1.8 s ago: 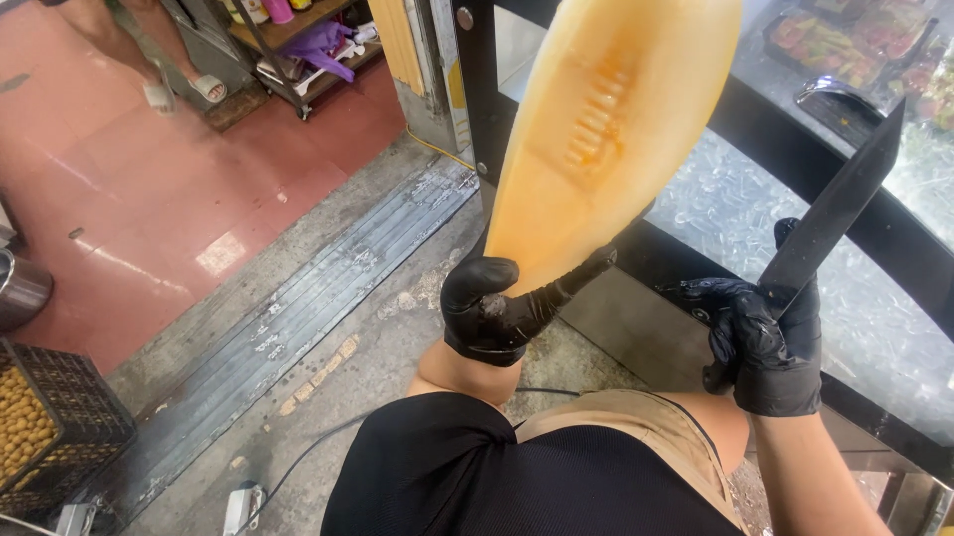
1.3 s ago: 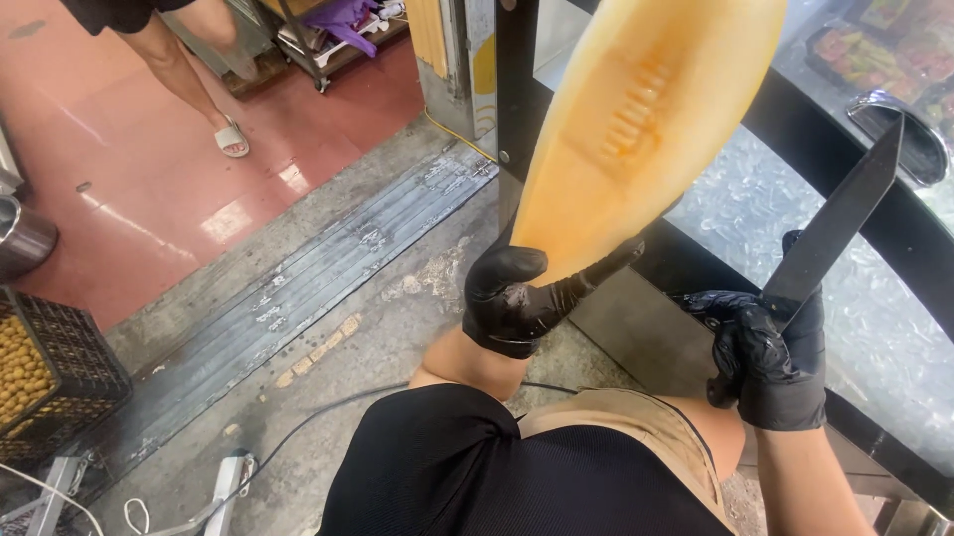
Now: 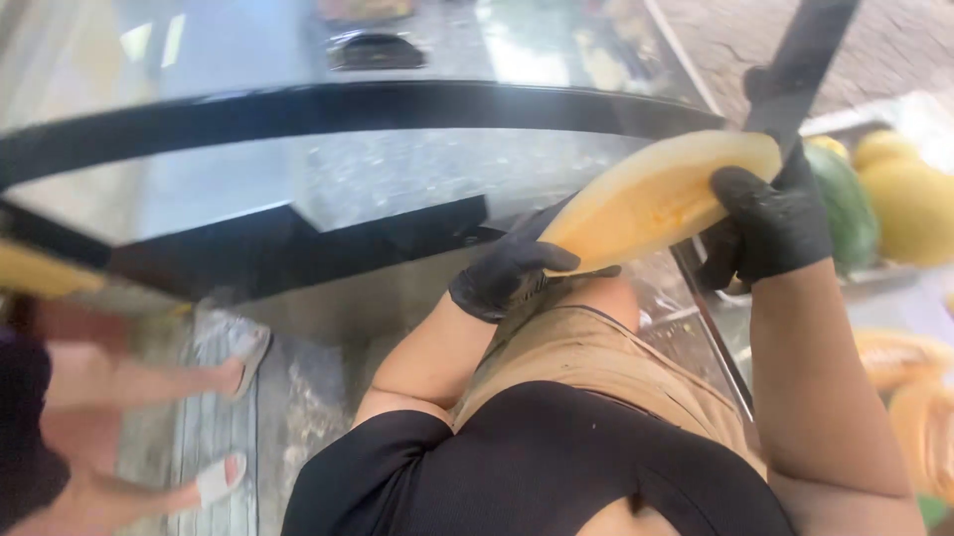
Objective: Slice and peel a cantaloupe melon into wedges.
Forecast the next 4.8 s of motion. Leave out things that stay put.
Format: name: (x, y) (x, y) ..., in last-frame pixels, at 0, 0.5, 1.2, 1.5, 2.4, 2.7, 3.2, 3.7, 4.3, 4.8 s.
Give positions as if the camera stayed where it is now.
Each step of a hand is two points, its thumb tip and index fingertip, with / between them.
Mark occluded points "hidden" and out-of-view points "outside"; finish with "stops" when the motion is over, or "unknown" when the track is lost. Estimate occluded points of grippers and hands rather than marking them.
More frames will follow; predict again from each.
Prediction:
pale peeled melon wedge: (660, 198) (837, 202) (902, 260) (893, 265) (872, 261) (853, 266) (861, 271) (770, 314) (726, 326) (726, 314)
black-handled kitchen knife: (797, 74) (793, 213) (826, 288) (800, 280) (830, 249) (815, 240) (851, 240) (760, 330) (920, 474) (939, 432)
left hand: (564, 254)/(608, 186) (851, 202)/(917, 204) (938, 190)/outside (920, 190)/outside (903, 195)/outside (912, 215)/(948, 239) outside (792, 260)/(824, 284) (712, 279)/(748, 303) (730, 279)/(763, 304)
right hand: (733, 167)/(769, 87) (816, 262)/(910, 195) (819, 367)/(912, 316) (799, 357)/(898, 304) (836, 339)/(921, 288) (824, 340)/(908, 295) (817, 334)/(909, 294) (760, 381)/(816, 333) (873, 500)/(937, 512) (910, 468)/(940, 463)

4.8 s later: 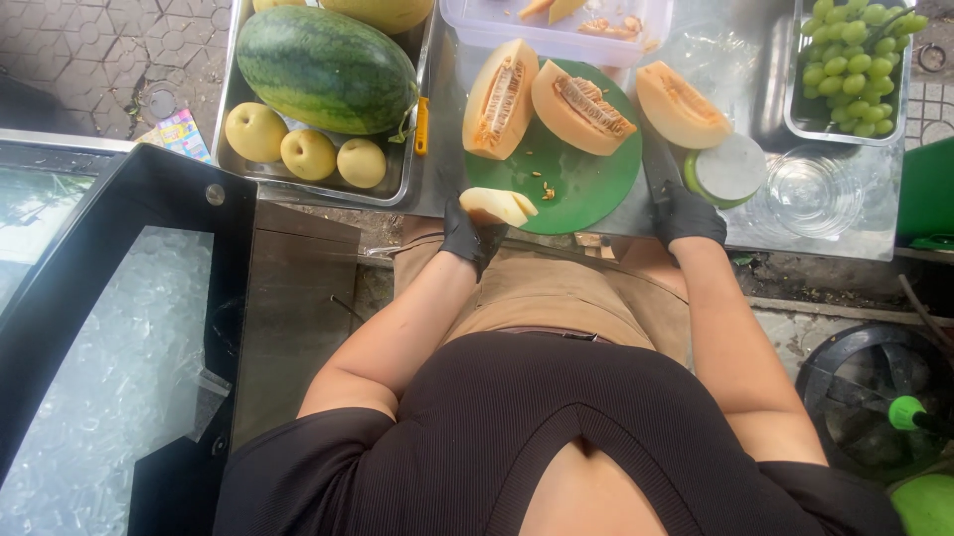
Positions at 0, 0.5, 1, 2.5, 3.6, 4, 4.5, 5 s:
pale peeled melon wedge: (496, 207) (548, 194) (529, 174) (450, 202) (493, 156) (515, 156) (463, 160) (452, 179)
black-handled kitchen knife: (657, 171) (670, 209) stops
yellow-rind melon wedge with seeds: (499, 100) (499, 100) (499, 100) (537, 84) (602, 134) (636, 142) (557, 161) (513, 108)
left hand: (473, 180)/(509, 177) (500, 179)/(532, 179) (469, 166)/(527, 173) (383, 201)/(426, 184) (448, 149)/(491, 131) (471, 148)/(517, 138) (432, 156)/(463, 140) (421, 176)/(446, 160)
right hand: (661, 203)/(666, 182) (547, 224)/(562, 165) (588, 113)/(539, 119) (543, 84)/(521, 90) (608, 205)/(600, 143) (632, 215)/(627, 153) (582, 199)/(575, 175) (515, 131)/(505, 141)

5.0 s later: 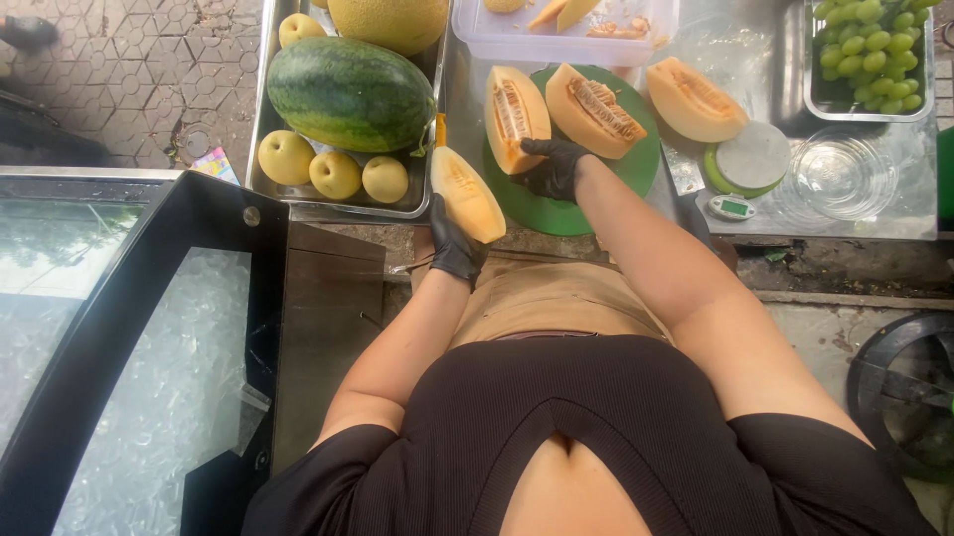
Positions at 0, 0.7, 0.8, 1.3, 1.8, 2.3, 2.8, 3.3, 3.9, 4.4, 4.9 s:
pale peeled melon wedge: (467, 194) (475, 178) (474, 177) (477, 153) (462, 176) (476, 192) (506, 209) (512, 206) (473, 199) (464, 197) (482, 215)
black-handled kitchen knife: (683, 201) (683, 201) (683, 201) (687, 158) (696, 197) (597, 192) (574, 200) (568, 219) (631, 118) (664, 32) (577, 216)
left hand: (436, 194)/(460, 176) (439, 176)/(470, 156) (439, 178)/(465, 156) (441, 143)/(468, 120) (432, 168)/(458, 149) (444, 186)/(472, 173) (475, 199)/(512, 199) (481, 195)/(523, 197) (451, 185)/(493, 181) (433, 183)/(475, 175) (449, 202)/(490, 201)
right hand: (523, 141)/(515, 152) (612, 184)/(609, 170) (606, 194)/(604, 177) (666, 202)/(676, 165) (708, 256)/(716, 217) (623, 238)/(626, 209) (607, 242)/(603, 211) (600, 250)/(594, 228) (677, 178)/(670, 177) (718, 74)/(699, 48) (624, 245)/(618, 220)

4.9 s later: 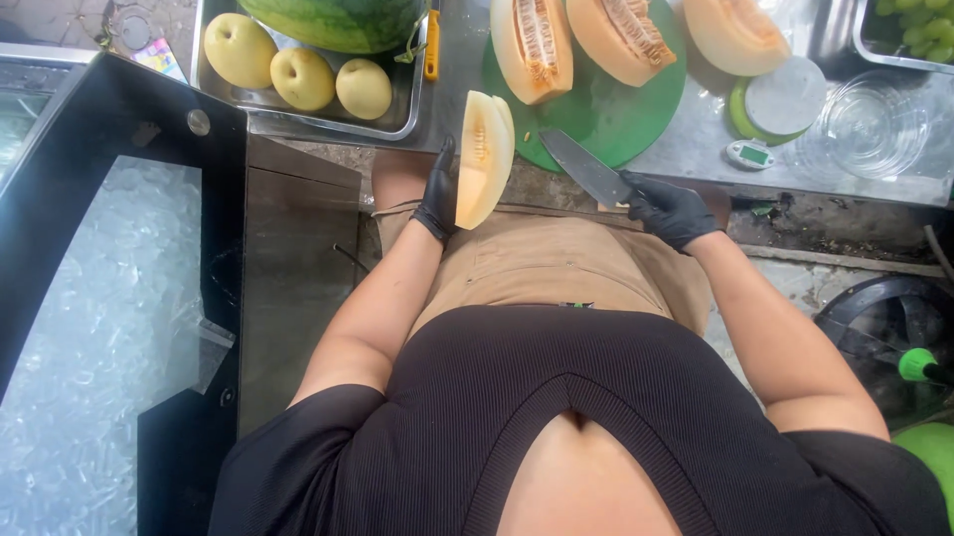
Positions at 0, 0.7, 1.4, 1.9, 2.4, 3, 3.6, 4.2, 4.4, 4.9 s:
pale peeled melon wedge: (483, 158) (480, 147) (480, 137) (480, 107) (488, 113) (520, 153) (507, 159) (528, 155) (531, 155) (521, 135)
black-handled kitchen knife: (587, 170) (577, 179) outside (717, 100) (739, 104) (745, 126) stops
deseeded orange cantaloupe wedge: (735, 33) (735, 33) (735, 33) (735, 33) (735, 33) (735, 33) (763, 32) (749, 71) (759, 61) (723, 78)
left hand: (448, 139)/(492, 142) (448, 130)/(496, 130) (437, 121)/(490, 122) (449, 103)/(485, 86) (450, 114)/(481, 98) (493, 131)/(523, 127) (482, 137)/(515, 132) (501, 135)/(535, 135) (503, 136)/(539, 136) (487, 132)/(522, 124)
right hand: (632, 207)/(629, 178) (618, 207)/(609, 189) (751, 28)/outside (710, 168)/(723, 130) (674, 163)/(682, 137) (682, 177)/(669, 168) (786, 56)/(743, 32) (720, 132)/(707, 108) (726, 136)/(709, 100) (710, 156)/(679, 105)

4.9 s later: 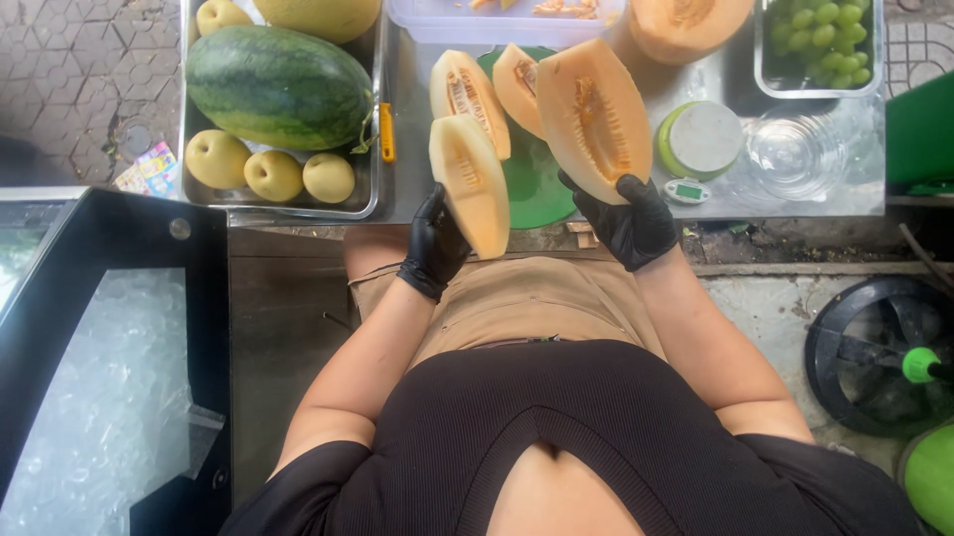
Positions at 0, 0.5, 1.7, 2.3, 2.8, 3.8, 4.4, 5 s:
pale peeled melon wedge: (470, 183) (432, 182) (449, 121) (460, 110) (444, 135) (390, 174) (382, 178) (380, 178)
yellow-rind melon wedge with seeds: (470, 97) (470, 97) (470, 97) (470, 97) (492, 132) (437, 174) (430, 178) (430, 178)
orange cantaloupe wedge with seeds: (517, 86) (517, 86) (517, 86) (517, 86) (517, 86) (517, 86) (530, 109) (530, 109)
deseeded orange cantaloupe wedge: (595, 121) (529, 164) (590, 196) (587, 191) (601, 174) (513, 173) (505, 181) (505, 181)
left hand: (438, 185)/(469, 174) (398, 182)/(433, 159) (427, 108)/(453, 104) (441, 93)/(466, 96) (425, 121)/(455, 111) (378, 164)/(395, 139) (367, 156)/(391, 127) (323, 215)/(350, 183)
right hand: (623, 180)/(594, 140) (583, 212)/(560, 177) (610, 241)/(598, 215) (609, 237)/(597, 213) (610, 228)/(603, 196) (536, 190)/(530, 178) (561, 142)/(575, 105) (559, 143)/(570, 99)

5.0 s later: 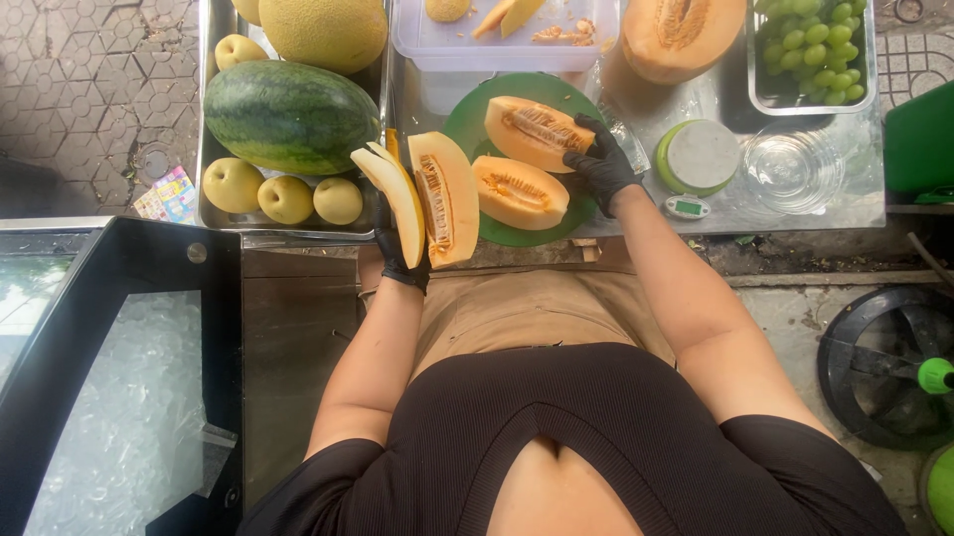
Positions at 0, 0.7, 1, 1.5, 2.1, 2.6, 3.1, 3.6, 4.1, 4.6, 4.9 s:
pale peeled melon wedge: (394, 198) (400, 197) (394, 192) (395, 194) (440, 195) (427, 191) (457, 126) (468, 121) (480, 129) (480, 129) hidden
black-handled kitchen knife: (632, 152) (632, 152) (632, 152) (632, 152) (632, 152) (632, 152) (632, 152) (632, 152) (632, 152) (620, 201) (674, 236)
yellow-rind melon wedge with seeds: (444, 198) (449, 197) (442, 191) (444, 197) (535, 192) (630, 188) (714, 185) (652, 217) (543, 201) (496, 125) (471, 100)
orange cantaloupe wedge with seeds: (538, 132) (646, 112) (578, 126) (555, 148) stops
left hand: (340, 233)/(365, 203) (366, 231)/(394, 199) (341, 246)/(369, 211) (356, 199)/(389, 158) (396, 181)/(436, 138) (412, 180)/(447, 153) (436, 118)/(457, 114) (442, 101)/(427, 99) (514, 152)/(565, 163) (448, 121)/(488, 96) (423, 93)/(477, 67)
right hand: (566, 162)/(575, 119) (695, 137)/(670, 105) (631, 139)/(641, 103) (613, 164)/(628, 123) (572, 185)/(540, 162) (645, 174)/(582, 175) (728, 183)/(669, 166) (666, 212)/(640, 196) (614, 114)/(587, 127) (645, 201)/(661, 174) (695, 233)/(714, 214)

